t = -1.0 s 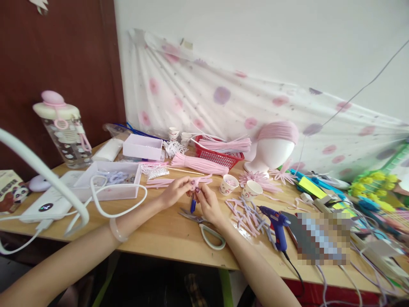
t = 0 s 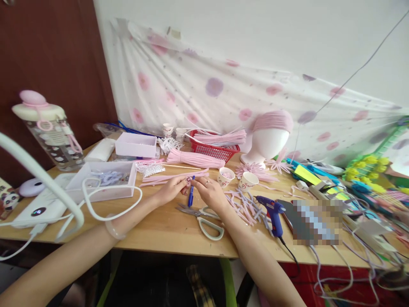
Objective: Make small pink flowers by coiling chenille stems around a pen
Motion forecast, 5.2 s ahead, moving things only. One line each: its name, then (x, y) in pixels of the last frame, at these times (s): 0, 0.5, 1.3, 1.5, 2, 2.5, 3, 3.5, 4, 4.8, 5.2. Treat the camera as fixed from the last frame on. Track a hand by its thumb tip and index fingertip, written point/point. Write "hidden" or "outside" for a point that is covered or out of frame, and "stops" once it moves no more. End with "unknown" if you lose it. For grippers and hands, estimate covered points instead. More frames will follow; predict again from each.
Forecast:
left hand: (191, 179)/(187, 188) (188, 181)/(189, 188) (188, 183)/(189, 189) (191, 185)/(190, 191) (192, 181)/(190, 187) (190, 178)/(189, 183) (190, 180)/(187, 184) (189, 177)/(189, 180) (192, 184)/(193, 186) (192, 186)/(190, 182) (198, 190)/(201, 176)
right hand: (197, 186)/(187, 183) (195, 185)/(190, 186) (194, 179)/(192, 190) (193, 179)/(192, 191) (193, 182)/(194, 192) (192, 183)/(192, 187) (197, 179)/(195, 182) (193, 182)/(190, 178) (196, 178)/(194, 183) (196, 182)/(190, 183) (192, 189)/(184, 189)

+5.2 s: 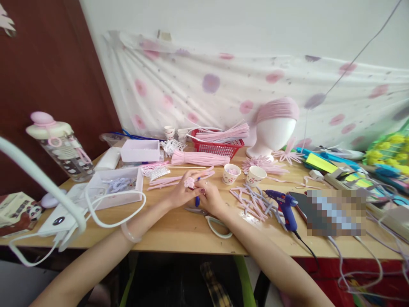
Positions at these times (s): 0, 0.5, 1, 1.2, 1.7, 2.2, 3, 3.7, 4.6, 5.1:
small pink chenille flower: (189, 182) (187, 190) (188, 192) (190, 188) (196, 178) (197, 178) (197, 181) (197, 182) (189, 188) (189, 184)
scissors with pale handles: (213, 222) (213, 222) (213, 222) (213, 222) (213, 222) (213, 222) (213, 222) (213, 222) (209, 216) (242, 209)
left hand: (203, 189)/(205, 175) (204, 188)/(212, 187) (206, 193)/(213, 195) (202, 194)/(207, 184) (195, 183)/(198, 179) (197, 181)/(198, 176) (196, 180)/(195, 182) (193, 175)/(196, 179) (192, 188)/(186, 185) (180, 185)/(187, 184)
right hand: (197, 188)/(190, 190) (195, 192)/(187, 195) (196, 192)/(191, 196) (196, 190)/(194, 195) (201, 182)/(197, 184) (201, 178)/(198, 183) (199, 180)/(198, 190) (203, 176)/(201, 189) (219, 221)/(216, 212) (243, 223)/(240, 207)

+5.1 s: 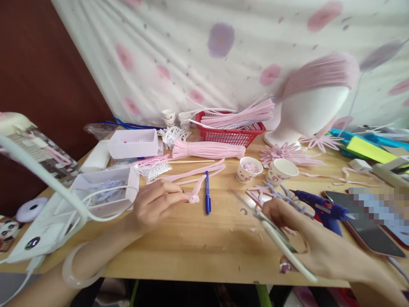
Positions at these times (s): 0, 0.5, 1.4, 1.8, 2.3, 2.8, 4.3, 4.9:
small pink chenille flower: (194, 197) (209, 204) (199, 196) (204, 180) (229, 164) (254, 156) hidden hidden
scissors with pale handles: (272, 230) (226, 219) (230, 207) (219, 214) stops
blue pen: (208, 193) (208, 193) (208, 193) (208, 193) (208, 193) (208, 193) (216, 169) (200, 174)
pink chenille stem: hidden hidden hidden hidden hidden hidden (186, 146) (210, 157)
left hand: (181, 198)/(190, 198) (200, 205)/(203, 205) (188, 197)/(197, 202) (202, 178)/(196, 176) (230, 161)/(228, 157) (251, 157)/(250, 155) (170, 162)/(174, 158) (190, 173)/(187, 160)
right hand: (274, 251)/(267, 224) (222, 253)/(224, 214) (226, 212)/(234, 208) (229, 220)/(225, 218) (233, 187)/(232, 197) (244, 190)/(239, 194) (208, 176)/(208, 179) (210, 184)/(205, 182)

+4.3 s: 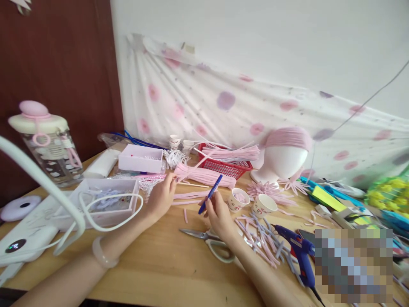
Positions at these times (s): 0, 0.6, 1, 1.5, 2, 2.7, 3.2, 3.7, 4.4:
blue pen: (210, 194) (198, 198) (194, 207) (201, 210) (198, 210) (201, 206) (204, 210) (197, 205) (203, 201)
pink chenille stem: (190, 170) (209, 183) (208, 172) (191, 201) (195, 209) (197, 207) (199, 206) (200, 209) (202, 201)
left hand: (174, 180)/(178, 178) (191, 194)/(189, 182) (194, 195)/(185, 200) (194, 204)/(191, 203) (203, 214)/(194, 210) (204, 207)/(195, 204) (199, 203)/(191, 200) (203, 207)/(194, 205) (200, 202)/(194, 199)
right hand: (206, 199)/(205, 201) (208, 206)/(203, 204) (211, 213)/(206, 220) (206, 211)/(200, 211) (206, 215)/(203, 218) (198, 220)/(194, 227) (212, 208)/(210, 216) (206, 212)/(214, 227) (209, 209)/(204, 217)

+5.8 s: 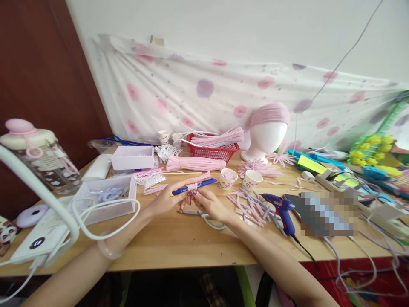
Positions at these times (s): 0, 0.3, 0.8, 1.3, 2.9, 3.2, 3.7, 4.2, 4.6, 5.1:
blue pen: (194, 186) (194, 186) (191, 192) (195, 187) (196, 193) (199, 191) (207, 184) (189, 195) stops
pink chenille stem: (192, 188) (192, 188) (192, 192) (192, 188) (190, 196) (191, 202) (187, 199) (181, 192) (189, 193) (192, 188)
left hand: (193, 194)/(199, 184) (194, 194)/(198, 184) (192, 197)/(192, 196) (193, 189)/(191, 189) (193, 192)/(191, 190) (195, 202)/(195, 195) (195, 195)/(191, 197) (189, 183)/(185, 185) (197, 192)/(188, 193) (193, 193)/(192, 186)
right hand: (193, 190)/(193, 202) (194, 196)/(192, 204) (205, 191)/(209, 201) (192, 193)/(195, 203) unknown

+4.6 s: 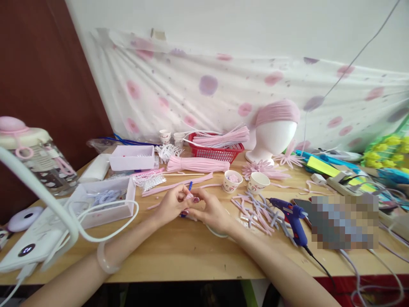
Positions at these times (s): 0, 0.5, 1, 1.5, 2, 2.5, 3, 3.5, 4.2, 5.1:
left hand: (198, 197)/(189, 197) (194, 198)/(194, 190) (192, 195)/(193, 193) (192, 198)/(192, 197) (193, 200)/(192, 202) (192, 210)/(192, 208) (191, 201)/(191, 199) (192, 200)/(192, 199) (192, 201)/(193, 200) (189, 194)/(192, 192)
right hand: (185, 212)/(185, 195) (196, 193)/(197, 196) (198, 196)/(194, 199) (195, 198)/(194, 205) (195, 191)/(195, 194) (194, 203)/(192, 207) (192, 202)/(191, 204) (194, 198)/(194, 198) (193, 201)/(196, 202) (196, 197)/(192, 197)

